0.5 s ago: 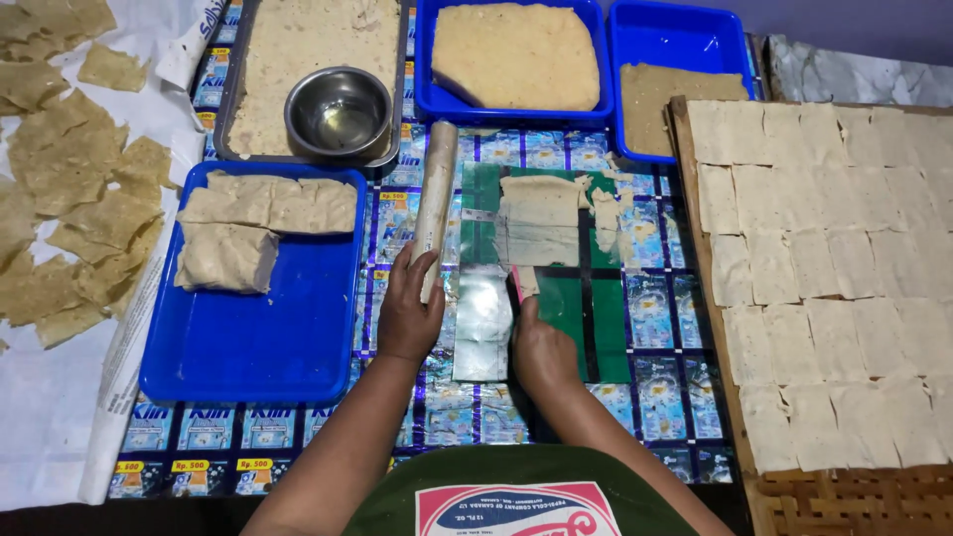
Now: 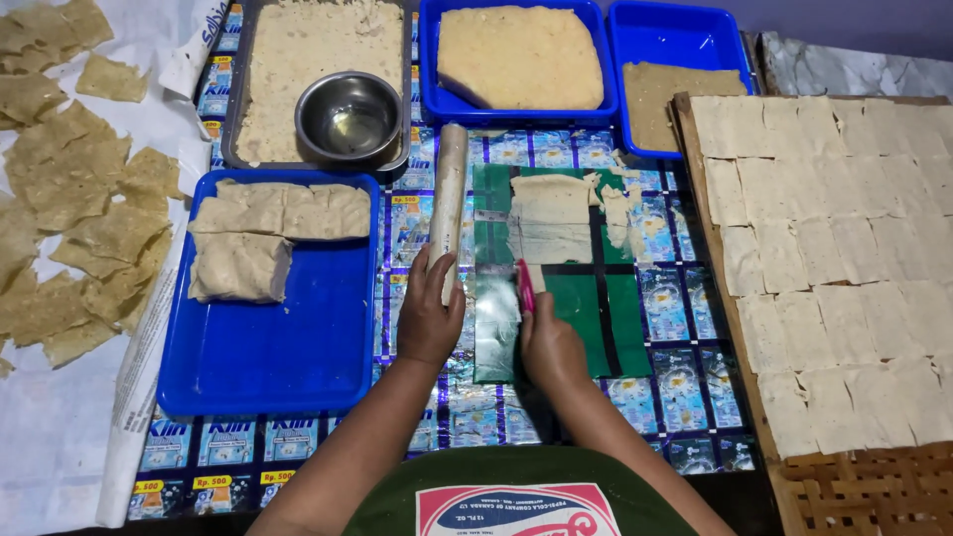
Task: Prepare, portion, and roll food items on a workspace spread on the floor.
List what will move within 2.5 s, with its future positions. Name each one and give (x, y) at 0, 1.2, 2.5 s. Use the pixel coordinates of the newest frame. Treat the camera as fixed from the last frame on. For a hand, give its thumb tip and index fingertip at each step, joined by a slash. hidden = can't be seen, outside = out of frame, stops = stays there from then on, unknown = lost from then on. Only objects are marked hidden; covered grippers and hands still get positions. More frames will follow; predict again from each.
pink plastic spatula: (526, 287) (531, 238) (607, 251)
left hand: (457, 284)/(455, 255) (456, 282)/(454, 251) (522, 269)/(530, 236)
right hand: (527, 317)/(536, 312) (538, 265)/(533, 271) (607, 287)/(608, 299)

